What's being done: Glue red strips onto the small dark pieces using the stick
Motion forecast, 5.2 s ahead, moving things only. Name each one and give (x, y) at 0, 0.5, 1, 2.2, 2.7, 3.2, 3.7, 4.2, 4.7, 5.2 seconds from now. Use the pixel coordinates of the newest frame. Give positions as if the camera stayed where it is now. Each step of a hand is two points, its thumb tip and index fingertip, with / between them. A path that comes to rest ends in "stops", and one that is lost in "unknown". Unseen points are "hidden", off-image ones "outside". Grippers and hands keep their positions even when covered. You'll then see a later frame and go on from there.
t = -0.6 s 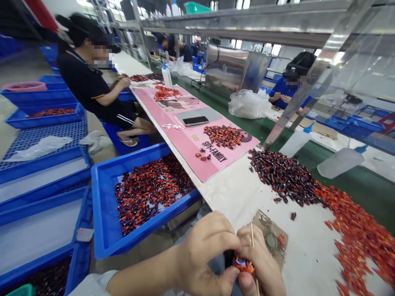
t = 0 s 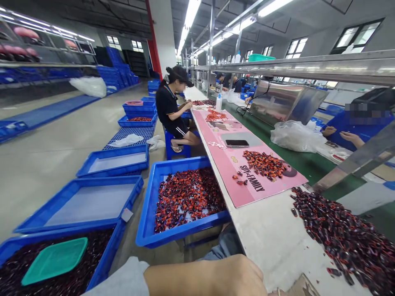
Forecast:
wooden glue stick with purple band: hidden hidden hidden hidden (274, 271) outside outside outside outside outside
small dark piece with red strip: hidden hidden (253, 281) (248, 260) (247, 217) hidden hidden hidden hidden hidden
left hand: outside (255, 289)/(244, 286) (243, 284)/(234, 273) (240, 265)/(233, 245) (238, 222)/(232, 219) (278, 211)/(284, 213) (283, 226)/(293, 234) outside outside outside

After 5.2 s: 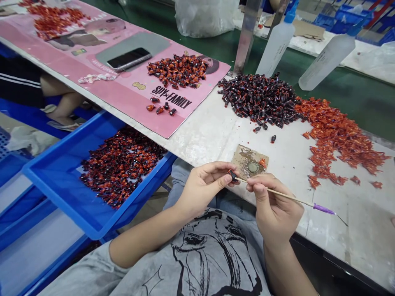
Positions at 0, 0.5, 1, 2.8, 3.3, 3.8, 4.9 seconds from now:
wooden glue stick with purple band: (290, 198) (304, 207) (302, 206) hidden hidden (268, 189) (248, 213)
small dark piece: (233, 176) (235, 187) (238, 193) hidden (236, 174) (222, 176) (225, 198)
small red strip: hidden hidden hidden hidden hidden (245, 174) (232, 201)
left hand: (239, 176)/(236, 168) (240, 188)/(238, 177) (242, 195)/(238, 186) unknown
right hand: (252, 181)/(247, 184) (262, 190)/(254, 192) (265, 192)/(254, 192) unknown

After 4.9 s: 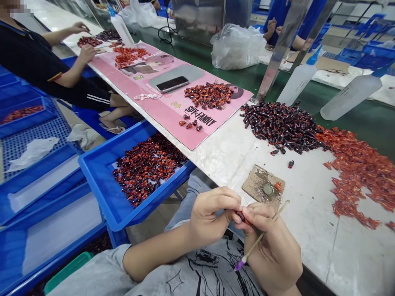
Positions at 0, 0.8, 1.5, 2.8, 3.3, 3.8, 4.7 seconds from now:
wooden glue stick with purple band: (262, 235) (278, 246) (268, 242) hidden hidden (315, 224) (325, 239)
small red strip: (248, 220) (240, 205) (253, 224) hidden hidden hidden hidden
left hand: (247, 210)/(244, 217) (241, 208)/(236, 203) (251, 230)/(252, 224) unknown
right hand: (243, 214)/(238, 216) (250, 230)/(256, 212) (251, 230)/(244, 234) unknown

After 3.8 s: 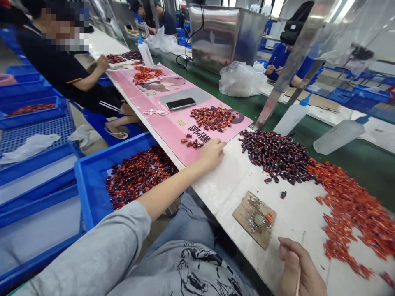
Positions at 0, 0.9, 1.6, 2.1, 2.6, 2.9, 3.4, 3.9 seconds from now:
wooden glue stick with purple band: (300, 267) (308, 287) (315, 260) (287, 237) (301, 250) (296, 259) (295, 269) (301, 280)
small dark piece: hidden (235, 173) (226, 195) (235, 217) (237, 224) (241, 229) (241, 235) (242, 246)
left hand: (220, 150)/(224, 146) (230, 174)/(231, 177) (230, 192)/(220, 195) (239, 217)/(238, 208) (242, 225)/(238, 217) (246, 229)/(242, 220) (247, 237)/(243, 227) (247, 252)/(245, 236)
right hand: (288, 247)/(275, 239) (294, 250)/(288, 239) (297, 233)/(276, 224) (269, 221)/(258, 228) (277, 227)/(262, 227) (269, 235)/(253, 235) (268, 247)/(251, 244) (271, 254)/(254, 249)

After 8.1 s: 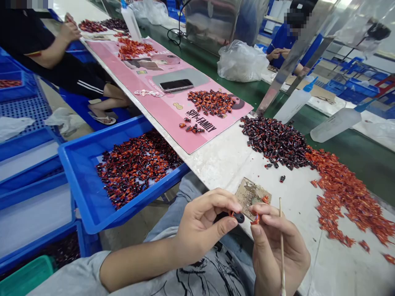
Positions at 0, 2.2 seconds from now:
wooden glue stick with purple band: (282, 248) (232, 216)
small dark piece: (238, 217) (220, 214)
small red strip: (256, 219) (228, 214)
left hand: (239, 221)/(244, 214) (221, 223)/(213, 222)
right hand: (252, 221)/(261, 219) (221, 222)/(215, 220)

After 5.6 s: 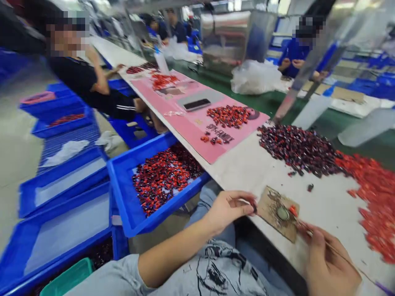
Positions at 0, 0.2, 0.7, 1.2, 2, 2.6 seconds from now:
wooden glue stick with purple band: (336, 252) (339, 261) (323, 257) (326, 275) (332, 293) (329, 264)
small dark piece: (254, 208) (254, 215) (258, 226) (262, 230) (261, 241) (265, 245)
left hand: (260, 211)/(257, 201) (259, 217)/(255, 210) (263, 227)/(258, 221) (268, 231)/(262, 225) (268, 244)/(265, 240) (272, 248)/(274, 244)
right hand: (313, 231)/(305, 230) (306, 227)/(297, 227) (294, 225)/(289, 226) (287, 243)/(282, 239) (280, 253)/(273, 259) (305, 255)/(286, 253)

